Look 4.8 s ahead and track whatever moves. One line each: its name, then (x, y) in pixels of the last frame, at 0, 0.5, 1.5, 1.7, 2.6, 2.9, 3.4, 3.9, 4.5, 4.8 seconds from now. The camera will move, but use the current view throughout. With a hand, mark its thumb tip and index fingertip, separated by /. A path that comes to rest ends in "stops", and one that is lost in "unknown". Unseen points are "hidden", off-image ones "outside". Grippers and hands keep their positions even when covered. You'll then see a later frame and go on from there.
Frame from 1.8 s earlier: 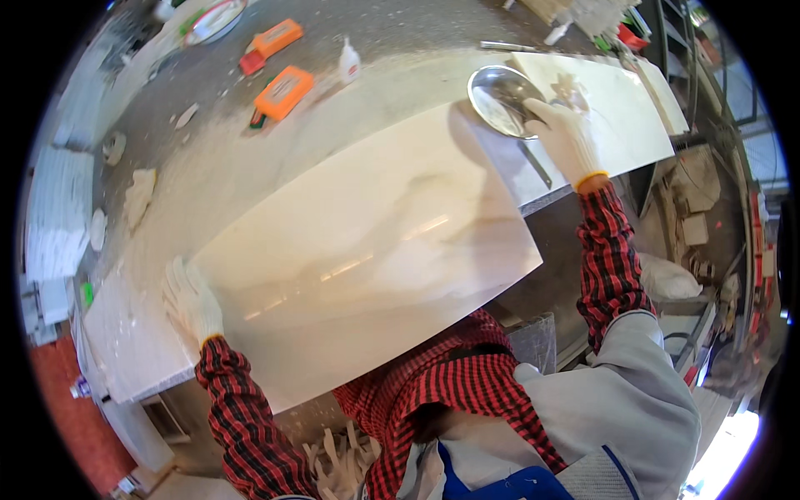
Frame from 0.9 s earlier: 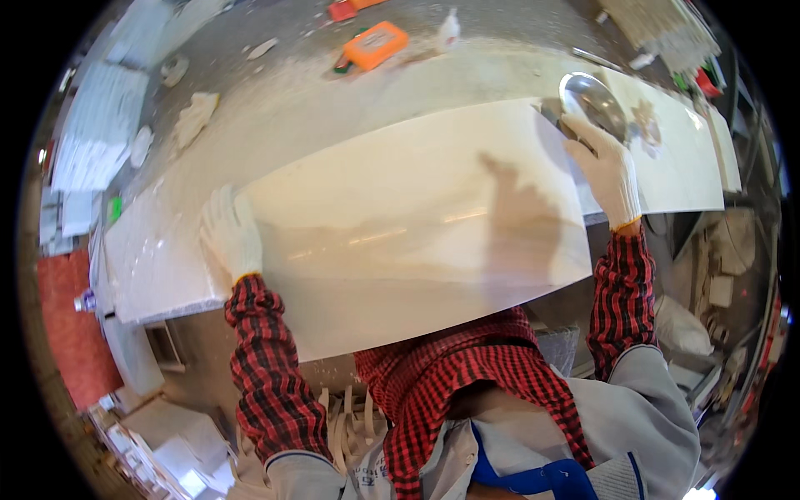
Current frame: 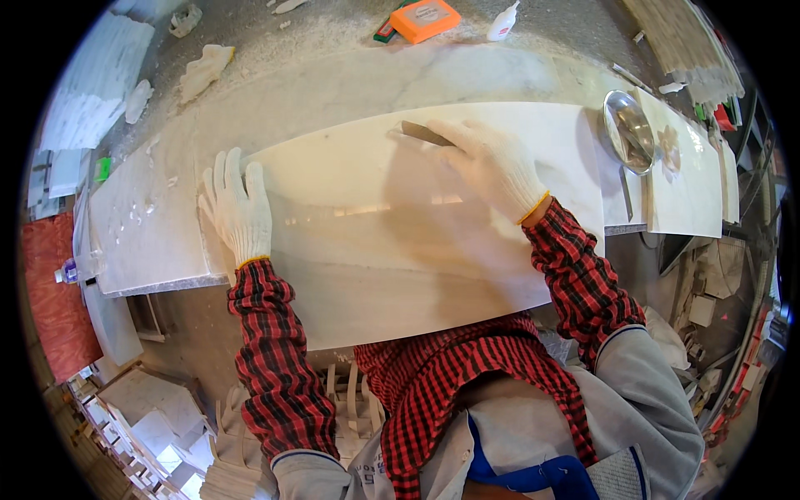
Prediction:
flat metal scraper blade: (428, 135) (598, 121) (431, 134) (420, 137) (425, 137) (423, 140) (425, 157) (429, 173) (541, 108) (533, 93)
large polished cream marble slab: (429, 215) (429, 215) (429, 215) (429, 215) (429, 215) (429, 215) (429, 215) (429, 215) (398, 190) (398, 182)
left hand: (253, 168)/(234, 151) (225, 320)/(215, 306) (249, 323)/(248, 307) (249, 323)/(249, 308) (249, 325)/(247, 308) (249, 326)/(247, 308) (249, 325)/(247, 307) (250, 326)/(247, 308) (230, 295)/(228, 281) (204, 301)/(194, 293)
right hand: (448, 154)/(436, 125) (604, 148)/(605, 127) (449, 150)/(436, 125) (438, 152)/(425, 131) (445, 150)/(428, 127) (435, 159)/(426, 132) (443, 178)/(434, 153) (458, 189)/(442, 168) (536, 117)/(538, 97) (538, 118)/(541, 98)

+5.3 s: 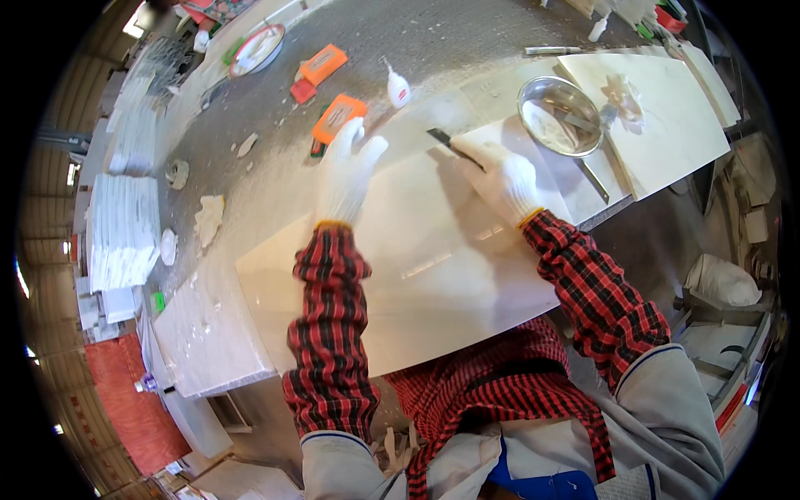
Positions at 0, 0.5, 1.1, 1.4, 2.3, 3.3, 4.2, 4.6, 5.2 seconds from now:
small white glue bottle with red label: (398, 87) (381, 94) (322, 296) (336, 290) (349, 271) (348, 269) (348, 268) stops
left hand: (378, 142)/(356, 126) (392, 99)/(390, 100) (326, 297)/(325, 288) (342, 284)/(345, 284) (342, 273)/(346, 276) (340, 271)/(344, 275) stops

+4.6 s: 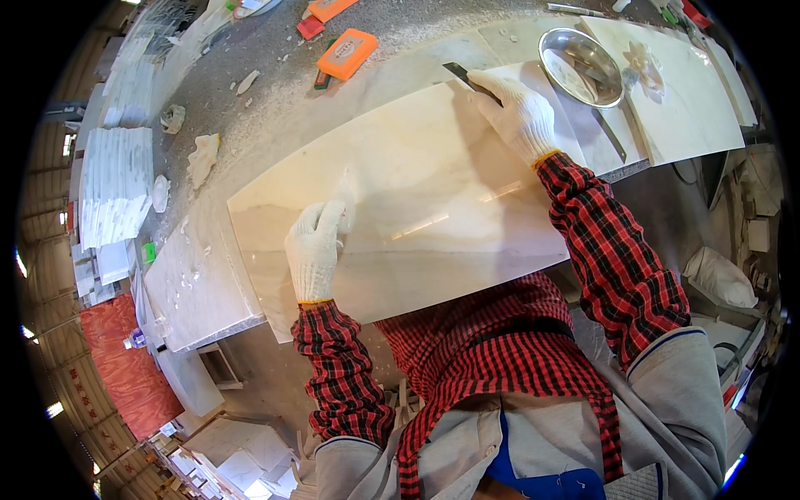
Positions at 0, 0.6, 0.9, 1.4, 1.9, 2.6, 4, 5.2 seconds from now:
flat metal scraper blade: (469, 80) (468, 81) (467, 80) (469, 80) (468, 80) (469, 80) (465, 77) (567, 72)
small white glue bottle with red label: (344, 197) (342, 196) (340, 187) (345, 174) (345, 175) (334, 176) (275, 96) (275, 96)
left hand: (333, 205)/(339, 214) (332, 202)/(337, 209) (331, 190)/(338, 201) (335, 173)/(340, 179) (335, 175)/(339, 181) (326, 177)/(334, 180) (250, 277)/(235, 272) (270, 318)/(261, 312)
right hand: (474, 96)/(474, 76) (474, 95)/(474, 76) (474, 95)/(474, 76) (474, 96)/(473, 76) (474, 97)/(473, 77) (474, 96)/(474, 77) (473, 95)/(472, 75) (581, 82)/(575, 71)

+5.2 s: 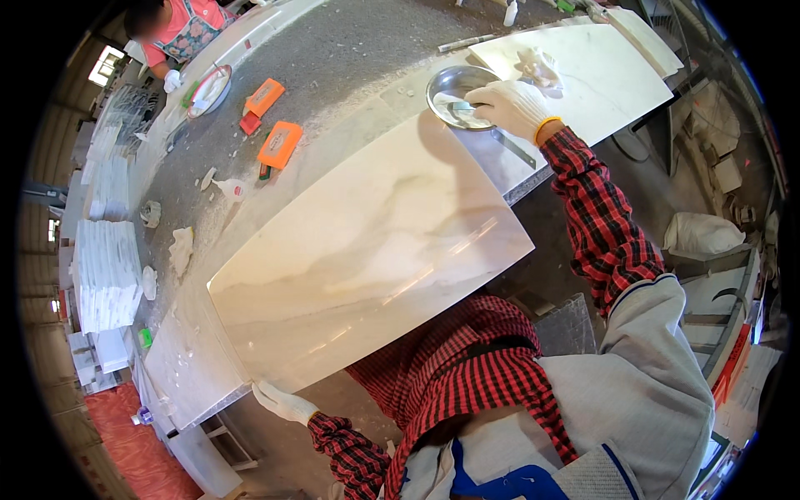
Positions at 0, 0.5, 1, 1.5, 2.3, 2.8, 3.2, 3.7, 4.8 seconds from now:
flat metal scraper blade: (465, 105) (468, 102) (463, 103) (334, 195) (321, 225) (338, 159) (297, 172) (280, 171) (342, 130)
left hand: (261, 386)/(254, 383) (262, 386)/(253, 384) (264, 386)/(256, 384) (265, 386)/(259, 384) (267, 389)/(260, 386) (266, 390)/(259, 387) (268, 391)/(261, 387) (268, 391)/(261, 386) (345, 252)/(319, 222)
right hand: (478, 109)/(473, 101) (481, 108)/(474, 99) (481, 113)/(474, 102) (348, 204)/(341, 188) (340, 228)/(324, 213) (349, 173)/(348, 162) (299, 186)/(297, 169) (284, 182)/(281, 172) (358, 142)/(357, 126)

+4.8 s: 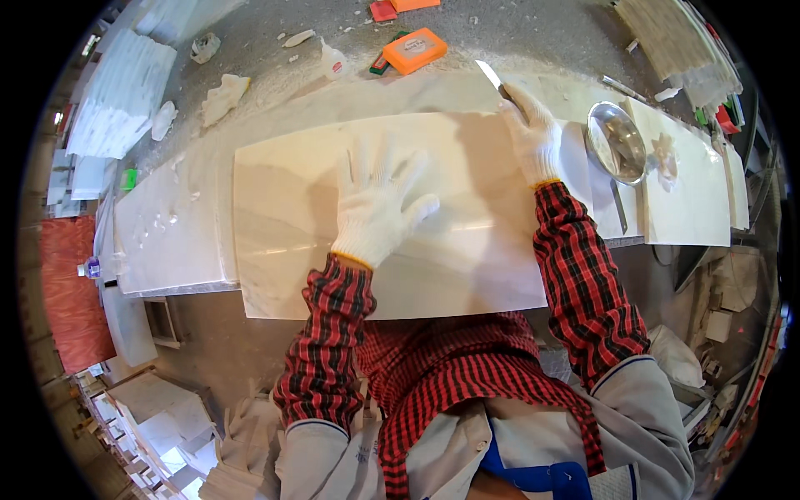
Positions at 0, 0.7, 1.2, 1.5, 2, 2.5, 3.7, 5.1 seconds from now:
flat metal scraper blade: (494, 80) (494, 80) (494, 83) (497, 86) (496, 86) (498, 84) (486, 88) (435, 163)
left hand: (430, 197)/(418, 150) (420, 160)/(391, 113) (409, 159)/(374, 115) (406, 190)/(382, 145) (397, 186)/(382, 150) (479, 205)/(467, 158) (364, 184)/(319, 159) (300, 194)/(306, 189)
right hand: (503, 103)/(507, 87) (499, 102)/(504, 87) (499, 102)/(503, 86) (501, 104)/(503, 87) (499, 103)/(503, 87) (502, 102)/(504, 86) (491, 121)/(490, 101) (452, 194)/(447, 184)

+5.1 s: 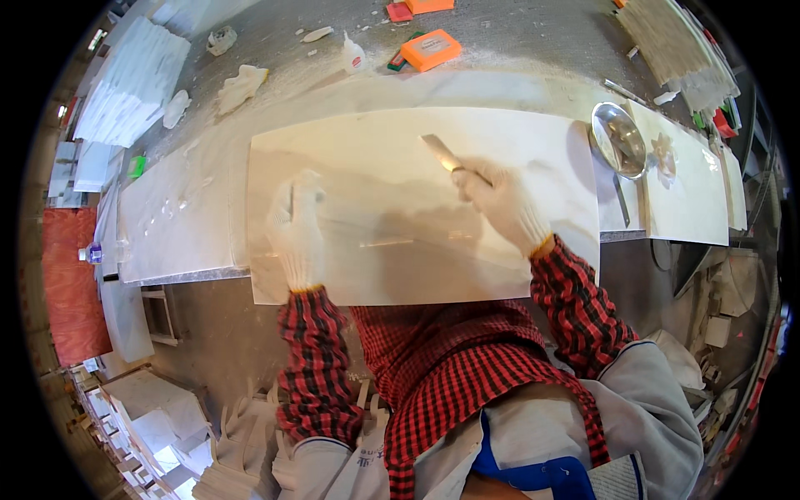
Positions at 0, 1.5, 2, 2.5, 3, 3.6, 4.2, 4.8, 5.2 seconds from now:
flat metal scraper blade: (445, 156) (417, 126) (442, 133) (441, 145) (439, 148) (393, 142) (384, 171) (382, 157) (447, 134)
left hand: (313, 179)/(318, 177) (347, 145)/(335, 118) (350, 144)/(337, 117) (348, 143)/(336, 117) (349, 142)/(336, 116) (348, 141)/(337, 115) (343, 137)/(336, 115) (384, 156)/(358, 117) (337, 150)/(325, 117)
right hand: (461, 185)/(456, 177) (432, 140)/(423, 117) (442, 146)/(436, 135) (449, 158)/(448, 145) (441, 162)/(443, 160) (407, 159)/(408, 151) (399, 194)/(390, 163) (399, 184)/(392, 149) (453, 153)/(452, 134)

